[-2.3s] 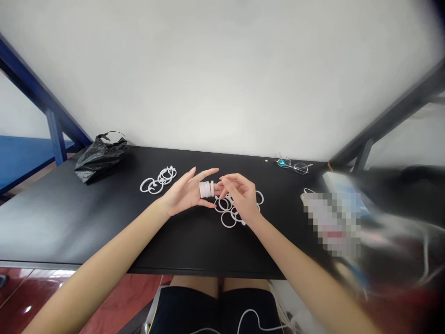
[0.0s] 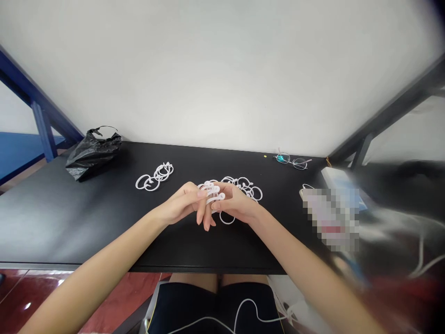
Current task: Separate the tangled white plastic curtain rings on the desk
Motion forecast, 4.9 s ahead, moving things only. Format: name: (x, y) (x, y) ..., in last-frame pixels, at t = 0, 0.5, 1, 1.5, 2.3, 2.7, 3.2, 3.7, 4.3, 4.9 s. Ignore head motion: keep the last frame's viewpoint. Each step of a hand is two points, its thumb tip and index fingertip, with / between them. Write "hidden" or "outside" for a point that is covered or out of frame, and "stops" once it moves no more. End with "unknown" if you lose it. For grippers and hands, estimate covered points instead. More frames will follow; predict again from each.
bunch of white curtain rings: (212, 192) (212, 189) (213, 191) (205, 195) (203, 195) (201, 195) (201, 186) (161, 178) hidden hidden
left hand: (207, 191)/(198, 223) (212, 190)/(203, 185) (210, 193)/(221, 181) (212, 197)/(217, 195) (208, 196)/(219, 187) (209, 196)/(214, 189) (199, 187)/(203, 189) (164, 179)/(163, 173) (207, 196)/(210, 188) (207, 175)/(208, 168)
right hand: (210, 204)/(203, 196) (208, 198)/(209, 191) (201, 200)/(205, 196) (208, 186)/(202, 200) (201, 197)/(195, 206) (194, 208)/(196, 213) (200, 198)/(199, 198) (216, 179)/(216, 177) (221, 203)/(224, 196) (222, 196)/(224, 189)

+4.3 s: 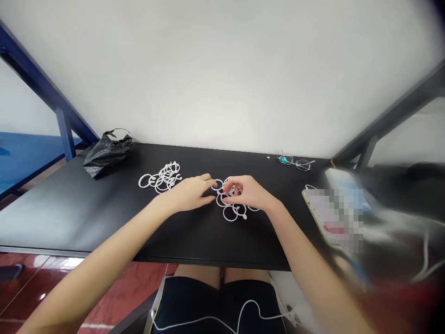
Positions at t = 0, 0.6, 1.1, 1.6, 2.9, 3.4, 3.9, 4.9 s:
bunch of white curtain rings: hidden (206, 180) (215, 175) (208, 171) (204, 169) (211, 170) (224, 179) (225, 178)
left hand: (211, 195)/(215, 187) (212, 174)/(213, 168) (213, 162)/(221, 167) (206, 156)/(218, 161) (205, 156)/(213, 160) (200, 152)/(218, 159) unknown
right hand: (224, 201)/(227, 195) (226, 194)/(227, 188) (225, 177)/(229, 172) (219, 192)/(221, 190) (227, 176)/(226, 180) (227, 173)/(225, 174) (222, 177)/(216, 182) (223, 178)/(221, 181)

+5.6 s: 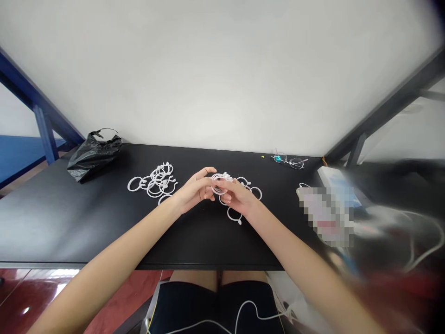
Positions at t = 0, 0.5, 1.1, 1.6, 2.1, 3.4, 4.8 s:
bunch of white curtain rings: (220, 182) (211, 187) (208, 191) (207, 186) (206, 185) hidden hidden
left hand: (219, 181)/(216, 174) (215, 184)/(219, 182) (214, 194)/(220, 191) (208, 188)/(205, 194) unknown
right hand: (215, 183)/(222, 189) (213, 187)/(209, 193) (208, 185)/(202, 195) (204, 188)/(199, 197) (199, 199)/(198, 200) (241, 166)/(240, 164) (226, 176)/(228, 172)

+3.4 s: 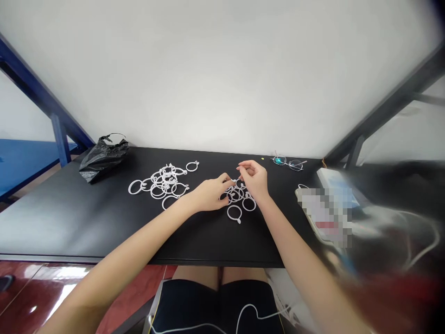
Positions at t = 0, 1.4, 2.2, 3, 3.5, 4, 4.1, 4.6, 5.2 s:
bunch of white curtain rings: hidden (217, 181) (214, 184) (217, 181) (226, 185) (226, 188) (226, 188) (224, 181) (222, 179)
left hand: (226, 197)/(234, 187) (216, 167)/(220, 173) (219, 173)/(218, 171) (229, 182)/(234, 182) (239, 204)/(240, 208) (241, 208)/(236, 217) (241, 207)/(233, 217) (238, 190)/(238, 203) (234, 185)/(234, 203)
right hand: (241, 167)/(239, 166) (226, 177)/(228, 173) (231, 169)/(235, 166) (223, 170)/(220, 171) (222, 173)/(219, 180) (218, 178)/(214, 184) (218, 177)/(214, 183) (222, 171)/(215, 177) (223, 171)/(215, 181)

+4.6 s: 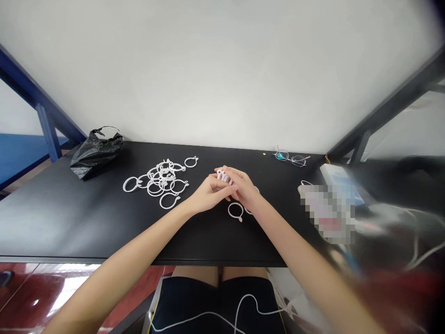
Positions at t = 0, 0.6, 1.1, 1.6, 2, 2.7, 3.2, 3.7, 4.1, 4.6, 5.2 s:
bunch of white curtain rings: (225, 177) (223, 175) (225, 174) (219, 177) (219, 180) (219, 190) (216, 188) (212, 179) (212, 180) (188, 174) (182, 177)
left hand: (239, 188)/(240, 201) (236, 182)/(235, 201) (217, 160)/(209, 183) (220, 176)/(218, 165) (214, 180)/(222, 177) (219, 190)/(228, 183) (217, 188)/(223, 184) (220, 179)/(215, 184) (219, 178)/(214, 183) (188, 172)/(186, 176) (182, 171)/(178, 166)
right hand: (223, 167)/(215, 173) (223, 167)/(214, 177) (224, 174)/(219, 171) (217, 178)/(219, 176) (211, 184)/(214, 182) (210, 184)/(208, 193) (214, 176)/(207, 190) (204, 189)/(204, 192) (202, 198)/(204, 194) (219, 172)/(222, 168) (238, 162)/(239, 161)

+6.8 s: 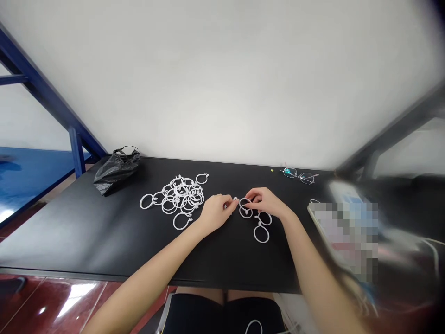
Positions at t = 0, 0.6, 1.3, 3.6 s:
bunch of white curtain rings: (245, 206) (270, 212) (236, 197) (241, 207)
white plastic curtain ring: (261, 234) (256, 224) hidden hidden
left hand: (239, 202)/(230, 214) (256, 235)/(252, 233) (233, 189)/(235, 196) (247, 217)/(245, 221)
right hand: (246, 206)/(245, 202) (266, 213)/(264, 209) (236, 195)/(237, 194) (238, 195)/(233, 193)

